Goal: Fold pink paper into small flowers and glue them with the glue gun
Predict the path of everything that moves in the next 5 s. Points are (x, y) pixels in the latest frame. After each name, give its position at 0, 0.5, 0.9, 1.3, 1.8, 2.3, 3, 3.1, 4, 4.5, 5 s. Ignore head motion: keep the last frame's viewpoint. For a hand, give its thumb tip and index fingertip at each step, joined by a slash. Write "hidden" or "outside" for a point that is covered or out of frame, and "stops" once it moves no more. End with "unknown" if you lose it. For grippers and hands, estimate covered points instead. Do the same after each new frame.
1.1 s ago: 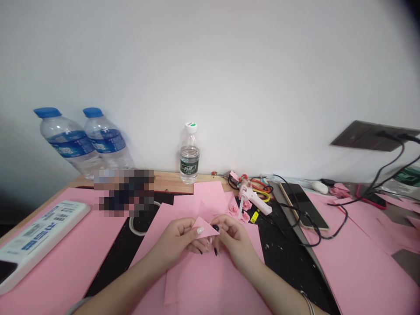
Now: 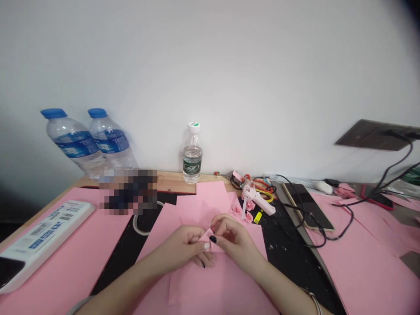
small folded pink paper: (210, 242) (211, 243) (210, 246) (210, 248) (208, 240) (210, 241) (215, 252) (215, 255) (213, 255) (209, 255) (209, 233)
left hand: (213, 244)/(210, 250) (215, 242)/(215, 253) (215, 250)/(215, 258) (217, 251)/(216, 259) (217, 246)/(215, 254) (215, 246)/(215, 253) (219, 254)/(210, 263) (221, 258)/(210, 265) (219, 258)/(215, 266) (221, 266)/(219, 266) (211, 235)/(201, 243)
right hand: (212, 234)/(219, 242) (213, 233)/(220, 241) (210, 235)/(219, 241) (208, 237)/(219, 242) (211, 236)/(216, 237) (213, 230)/(217, 242) (214, 232)/(221, 250) (213, 235)/(224, 251) (211, 238)/(223, 255) (211, 243)/(224, 259) (213, 230)/(217, 242)

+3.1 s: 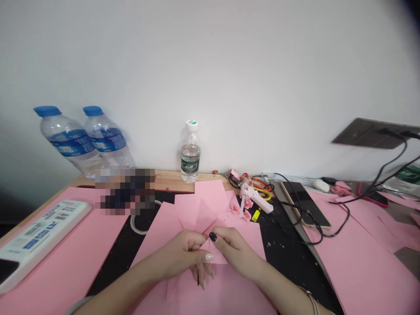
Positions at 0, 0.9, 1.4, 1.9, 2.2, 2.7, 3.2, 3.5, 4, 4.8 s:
small folded pink paper: (213, 253) (211, 254) (207, 253) (207, 231) (212, 243) (210, 234) (209, 234) (208, 232) (203, 229) (200, 227)
left hand: (218, 256)/(208, 263) (217, 256)/(213, 264) (219, 264)/(217, 264) (209, 233)/(199, 242) (214, 245)/(202, 249) (211, 242)/(206, 253) (213, 242)/(205, 255) (211, 231)/(204, 245) (209, 223)/(204, 230) (210, 230)/(209, 223)
right hand: (211, 233)/(221, 250) (209, 236)/(221, 253) (209, 242)/(221, 257) (211, 228)/(215, 240) (211, 229)/(222, 240) (218, 227)/(219, 221) (216, 229)/(217, 232) (221, 225)/(214, 228) (218, 233)/(206, 231) (217, 233)/(206, 230)

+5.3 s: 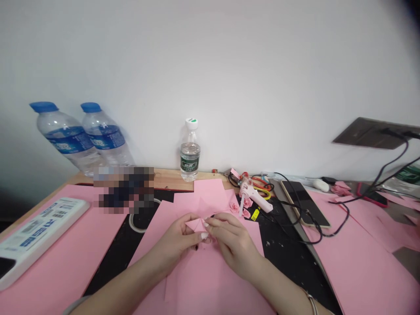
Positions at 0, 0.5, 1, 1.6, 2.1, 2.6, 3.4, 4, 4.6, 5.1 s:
small folded pink paper: (199, 227) (206, 228) (205, 228) (204, 227) (203, 227) (206, 233) (204, 239) stops
left hand: (210, 233)/(206, 220) (213, 238)/(212, 230) (212, 238)/(211, 231) (211, 236)/(210, 228) (212, 234)/(211, 225) (217, 244)/(218, 231) (218, 252)/(215, 233) (217, 246)/(217, 244) (216, 247)/(218, 240) (217, 251)/(217, 242)
right hand: (218, 233)/(203, 232) (217, 223)/(221, 225) (211, 234)/(218, 239) (212, 235)/(216, 240) (209, 230)/(216, 238) (212, 227)/(212, 241) (210, 230)/(217, 247) stops

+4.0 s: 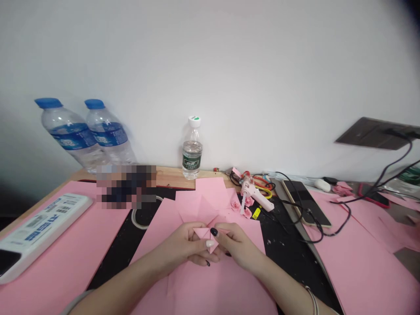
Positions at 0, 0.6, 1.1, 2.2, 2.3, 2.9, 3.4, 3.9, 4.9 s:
small folded pink paper: (207, 237) (207, 236) (207, 236) (208, 238) (208, 236) (216, 229) (202, 227) (203, 230) (206, 232)
left hand: (219, 243)/(218, 242) (218, 244)/(219, 238) (219, 248)/(218, 239) (220, 252)/(220, 251) (221, 251)/(218, 260) (207, 220)/(214, 230) (210, 224)/(212, 218) (215, 235)/(214, 219) (214, 237)/(214, 219)
right hand: (211, 231)/(218, 249) (213, 228)/(215, 248) (210, 229)/(217, 247) (211, 228)/(220, 250) (212, 227)/(222, 248) (219, 229)/(222, 242) (211, 236)/(206, 240) (214, 226)/(221, 235) (219, 227)/(222, 234)

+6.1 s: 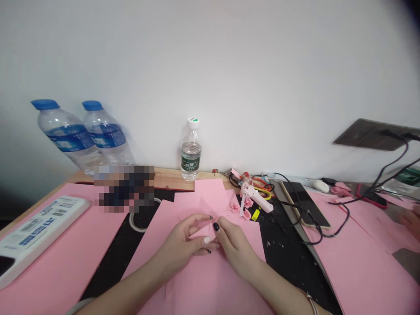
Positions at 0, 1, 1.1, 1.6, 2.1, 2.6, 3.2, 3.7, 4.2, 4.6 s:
small folded pink paper: (205, 232) (205, 234) (206, 234) (206, 236) (205, 230) (207, 232) (207, 234) (210, 241) (213, 242) (212, 237)
left hand: (214, 236)/(211, 220) (212, 235)/(212, 226) (212, 235)/(211, 226) (212, 237)/(211, 228) (208, 233)/(209, 219) (212, 236)/(204, 237) (207, 233)/(210, 233) (206, 229)/(205, 235) (208, 232)/(210, 234) (207, 229)/(209, 225)
right hand: (217, 225)/(219, 237) (211, 228)/(219, 238) (211, 228)/(219, 237) (210, 229)/(218, 238) (216, 225)/(216, 229) (211, 233)/(215, 237) (212, 232)/(218, 242) (214, 230)/(218, 243) (214, 229)/(221, 246) (215, 226)/(220, 240)

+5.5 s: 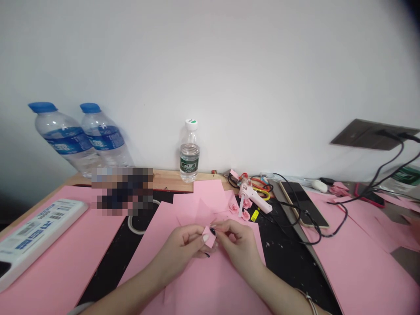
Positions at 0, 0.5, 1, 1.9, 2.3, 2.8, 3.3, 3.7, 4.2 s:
small folded pink paper: (209, 237) (204, 233) (205, 229) (208, 240) (208, 241) (211, 252) (210, 244) (206, 231) (207, 226)
left hand: (213, 236)/(217, 238) (206, 224)/(208, 231) (211, 232)/(213, 230) (216, 247)/(212, 250) (216, 248)/(214, 250) (218, 257)/(206, 259) (218, 251)/(210, 252) (207, 226)/(208, 229) (206, 229)/(207, 236)
right hand: (215, 229)/(212, 234) (217, 236)/(204, 230) (218, 235)/(208, 224) (212, 230)/(221, 248) (211, 232)/(220, 250) (210, 238)/(221, 256) (212, 234)/(224, 252) (211, 233)/(218, 244) (217, 227)/(216, 230)

